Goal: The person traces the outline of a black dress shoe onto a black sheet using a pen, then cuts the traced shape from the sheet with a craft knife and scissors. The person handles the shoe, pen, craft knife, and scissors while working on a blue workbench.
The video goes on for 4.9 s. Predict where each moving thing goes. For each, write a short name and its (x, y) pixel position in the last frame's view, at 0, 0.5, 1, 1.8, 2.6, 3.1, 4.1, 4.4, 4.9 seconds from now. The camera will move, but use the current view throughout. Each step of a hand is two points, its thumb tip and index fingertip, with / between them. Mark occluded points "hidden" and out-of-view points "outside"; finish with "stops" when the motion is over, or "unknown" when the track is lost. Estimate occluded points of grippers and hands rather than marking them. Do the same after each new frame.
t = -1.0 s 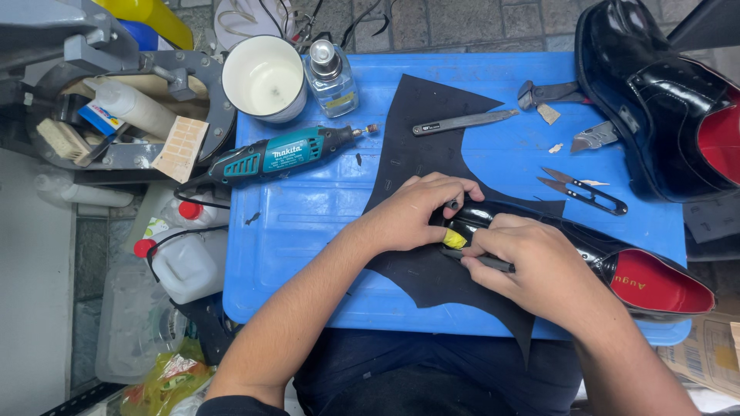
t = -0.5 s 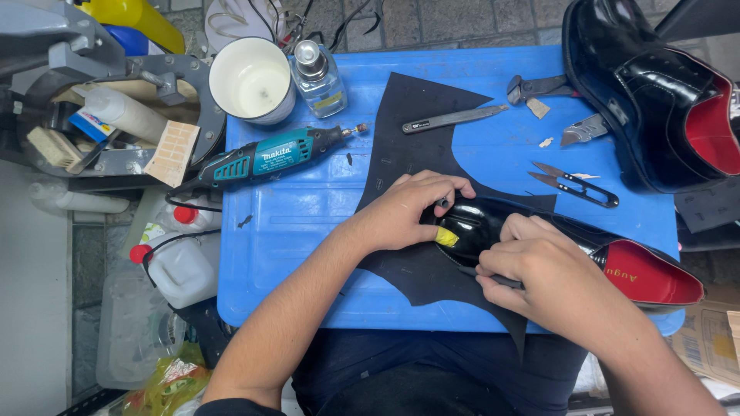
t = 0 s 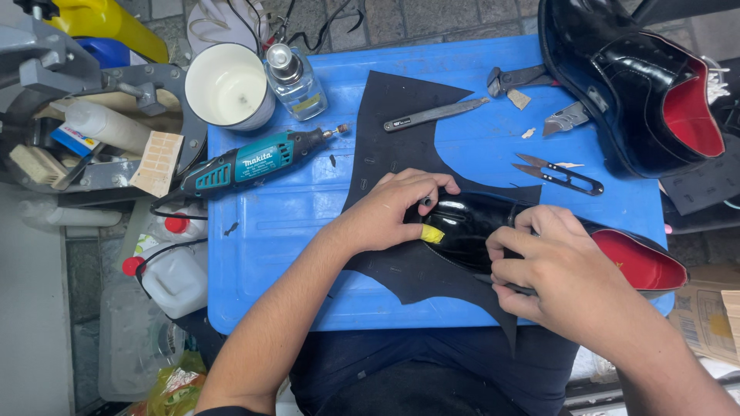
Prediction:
black dress shoe with red lining: (538, 240) (532, 242) (541, 243) (543, 249) (540, 245) (543, 245) (503, 256) (520, 260) (504, 272)
dark gray pen: (511, 287) (554, 295) (599, 280) (446, 225) (435, 220) (436, 216) (505, 173) (576, 177) (498, 210)
left hand: (428, 234)/(418, 215) (437, 240)/(419, 214) (439, 242)/(421, 215) (511, 353)/(488, 274) (500, 355)/(487, 275) (502, 355)/(482, 286) (509, 356)/(475, 297) (512, 352)/(476, 298) (388, 231)/(401, 213)
right hand: (498, 294)/(502, 283) (536, 304)/(544, 296) (577, 281)/(592, 285) (430, 237)/(428, 229) (420, 237)/(425, 228) (419, 229)/(426, 220) (485, 177)/(498, 172) (557, 186)/(564, 172) (521, 223)/(517, 205)

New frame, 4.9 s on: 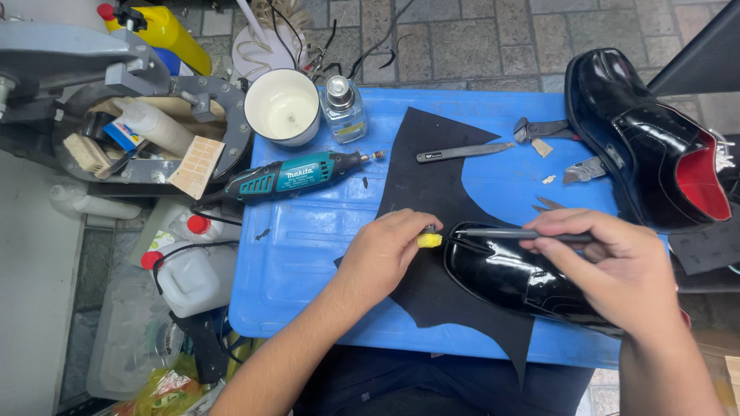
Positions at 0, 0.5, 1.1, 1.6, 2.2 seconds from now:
black dress shoe with red lining: (549, 287) (549, 287) (549, 287) (535, 260) (468, 111)
dark gray pen: (523, 235) (484, 241) (354, 222) (335, 222) (323, 224)
left hand: (421, 241)/(436, 225) (429, 246)/(445, 226) (332, 235)/(338, 216) (307, 241)/(309, 218) (283, 264)/(277, 228)
right hand: (547, 247)/(543, 230) (506, 252)/(500, 240) (572, 321)/(607, 275) (580, 314)/(624, 305) (473, 161)/(508, 142)

